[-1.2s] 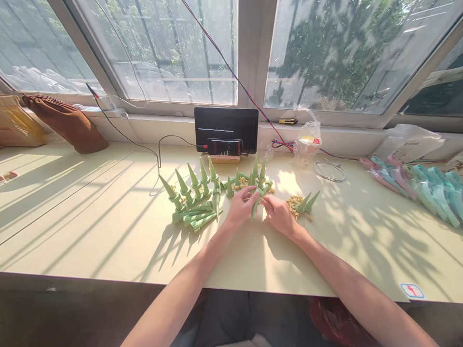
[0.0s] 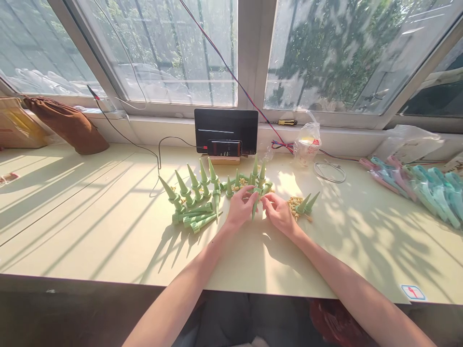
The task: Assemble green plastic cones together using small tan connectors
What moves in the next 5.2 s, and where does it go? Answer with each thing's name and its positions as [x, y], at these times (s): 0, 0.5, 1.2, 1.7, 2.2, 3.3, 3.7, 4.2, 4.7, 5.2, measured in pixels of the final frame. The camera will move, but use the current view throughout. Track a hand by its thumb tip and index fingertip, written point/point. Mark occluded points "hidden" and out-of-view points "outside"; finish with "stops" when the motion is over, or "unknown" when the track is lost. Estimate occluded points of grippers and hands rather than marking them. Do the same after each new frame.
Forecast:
right hand: [262, 198]/[262, 205] [262, 200]/[263, 201] [266, 197]/[270, 209] [268, 194]/[275, 209] [266, 194]/[273, 208] [264, 199]/[265, 210] stops

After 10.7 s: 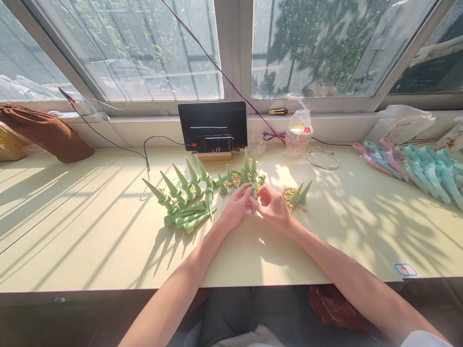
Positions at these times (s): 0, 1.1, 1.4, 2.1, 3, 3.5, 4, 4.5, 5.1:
green plastic cone assembly: [254, 197] [246, 197] [253, 202] [251, 207] [251, 207] [252, 205] [253, 206] [253, 203] [252, 200]
left hand: [254, 189]/[256, 185] [249, 187]/[246, 184] [256, 196]/[256, 194] [252, 193]/[255, 193] [251, 194]/[254, 195] [253, 198]/[254, 194] [254, 198]/[255, 199] [256, 195]/[255, 194] [252, 191]/[251, 188]
right hand: [254, 201]/[260, 200] [262, 195]/[260, 191] [276, 187]/[270, 178] [279, 190]/[271, 190] [267, 198]/[261, 197] [261, 199]/[257, 197] [263, 195]/[258, 192] [266, 188]/[262, 185] [267, 186]/[263, 184]

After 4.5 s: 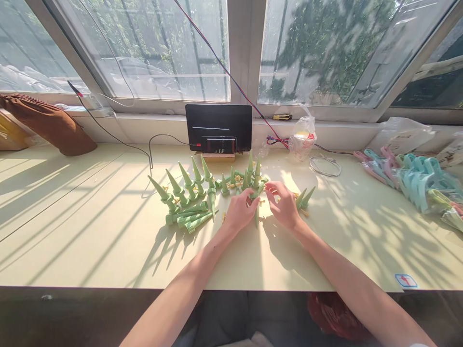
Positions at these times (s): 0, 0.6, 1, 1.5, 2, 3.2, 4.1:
green plastic cone assembly: [255, 205] [254, 203] [254, 202] [254, 201] [254, 201] [255, 196] [255, 197]
left hand: [259, 198]/[257, 196] [255, 193]/[253, 190] [255, 192]/[253, 190] [255, 192]/[253, 189] [255, 192]/[253, 189] [259, 200]/[256, 187] [261, 202]/[259, 188]
right hand: [269, 191]/[265, 188] [271, 189]/[266, 187] [266, 191]/[263, 189] [262, 194]/[260, 190] [261, 193]/[259, 194] [262, 192]/[262, 201] [264, 189]/[268, 206]

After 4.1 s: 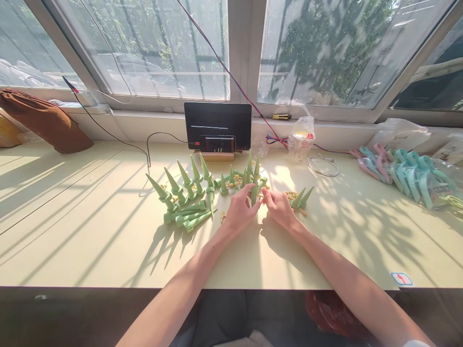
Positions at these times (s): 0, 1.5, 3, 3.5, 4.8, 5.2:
right hand: [263, 189]/[266, 206] [260, 193]/[260, 198] [260, 193]/[262, 197] [262, 189]/[266, 205] [258, 193]/[266, 206] [259, 193]/[260, 198]

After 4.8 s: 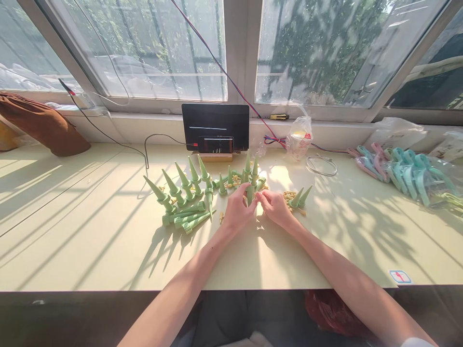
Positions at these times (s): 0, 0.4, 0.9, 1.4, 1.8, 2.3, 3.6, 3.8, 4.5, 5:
right hand: [257, 193]/[265, 206] [258, 193]/[259, 198] [259, 193]/[260, 201] [260, 191]/[265, 204] [262, 189]/[263, 205] [257, 196]/[268, 206] [260, 191]/[267, 205] [260, 190]/[266, 206] [260, 192]/[263, 204] [262, 189]/[267, 206]

